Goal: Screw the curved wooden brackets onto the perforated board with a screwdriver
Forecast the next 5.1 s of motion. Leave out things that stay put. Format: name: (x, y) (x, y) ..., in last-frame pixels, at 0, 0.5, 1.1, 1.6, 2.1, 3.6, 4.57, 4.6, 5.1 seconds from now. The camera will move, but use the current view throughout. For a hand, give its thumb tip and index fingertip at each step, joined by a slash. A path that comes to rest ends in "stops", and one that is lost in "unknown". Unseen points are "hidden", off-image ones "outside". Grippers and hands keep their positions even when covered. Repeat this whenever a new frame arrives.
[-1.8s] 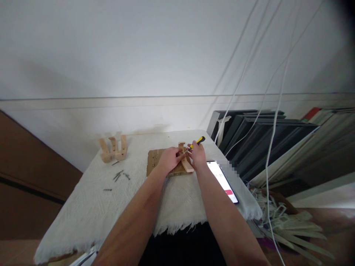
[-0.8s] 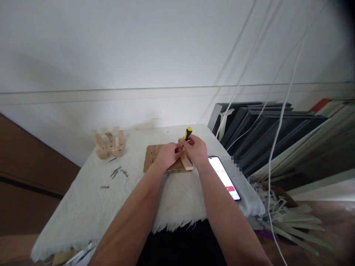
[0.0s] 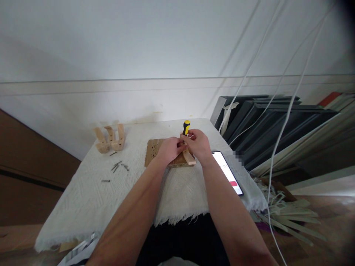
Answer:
yellow and black screwdriver: (186, 130) (184, 130) (186, 132) (185, 132) (190, 132) (199, 131) (119, 152) (120, 152) (123, 154)
left hand: (187, 145)/(182, 147) (187, 145)/(182, 148) (188, 146)/(183, 147) (188, 146)/(183, 147) (187, 145)/(183, 147) (163, 122)/(166, 123) (97, 162)/(103, 160) (101, 163)/(106, 161) (116, 169)/(120, 167)
right hand: (183, 136)/(184, 135) (182, 135)/(184, 134) (181, 136)/(186, 134) (181, 135)/(185, 134) (183, 134)/(183, 132) (192, 128)/(191, 129) (105, 151)/(112, 152) (107, 151)/(114, 152) (110, 154)/(116, 154)

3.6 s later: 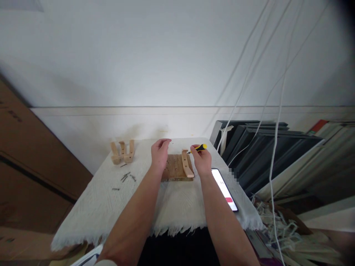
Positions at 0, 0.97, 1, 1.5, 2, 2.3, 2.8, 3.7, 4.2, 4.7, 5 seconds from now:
yellow and black screwdriver: (198, 149) (133, 163) (133, 163) (135, 165) (143, 161) (154, 153) (208, 144) (201, 150) (202, 151) (197, 149) (193, 151)
small dark screw: hidden hidden hidden (127, 178) (122, 170) (121, 162) (190, 155) (188, 164) hidden hidden hidden
left hand: (169, 141)/(171, 141) (114, 171)/(118, 169) (116, 171)/(120, 171) (126, 179)/(129, 177) (120, 172)/(124, 169) (121, 161)/(122, 161) (190, 157)/(191, 157) (188, 164)/(190, 165) (188, 164)/(187, 168) (179, 153)/(181, 155) (182, 154)/(184, 153)
right hand: (192, 147)/(191, 147) (123, 162)/(127, 162) (125, 161)/(128, 163) (126, 164)/(129, 165) (138, 156)/(139, 159) (151, 148)/(149, 150) (202, 141)/(203, 139) (198, 146)/(196, 149) (198, 146)/(196, 150) (192, 148)/(190, 151) (186, 152)/(185, 151)

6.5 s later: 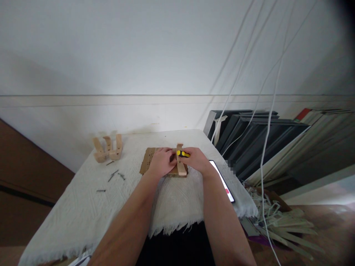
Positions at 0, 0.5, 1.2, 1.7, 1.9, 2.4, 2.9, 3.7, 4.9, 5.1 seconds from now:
yellow and black screwdriver: (184, 154) (184, 153) (185, 150) (184, 141) (190, 136) (192, 141) (187, 142) (183, 144) (181, 141) (183, 141)
left hand: (175, 159)/(176, 155) (173, 155)/(175, 152) (180, 157)/(181, 158) stops
right hand: (181, 158)/(180, 159) (182, 158)/(181, 159) (181, 154)/(183, 156) (181, 143)/(180, 140) (186, 139)/(185, 139) (188, 140)/(186, 142) (183, 143)/(184, 147) (179, 147)/(179, 147) (180, 147)/(179, 141) (179, 147)/(179, 143)

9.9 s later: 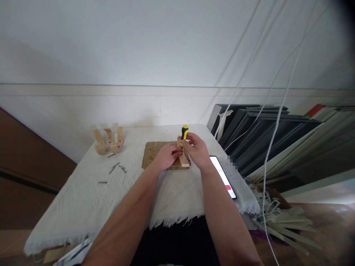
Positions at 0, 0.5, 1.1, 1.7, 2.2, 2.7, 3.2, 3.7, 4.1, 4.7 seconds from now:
yellow and black screwdriver: (184, 134) (182, 136) (185, 136) (185, 136) (185, 138) (184, 136) (183, 136) (179, 142) (182, 137) (186, 136)

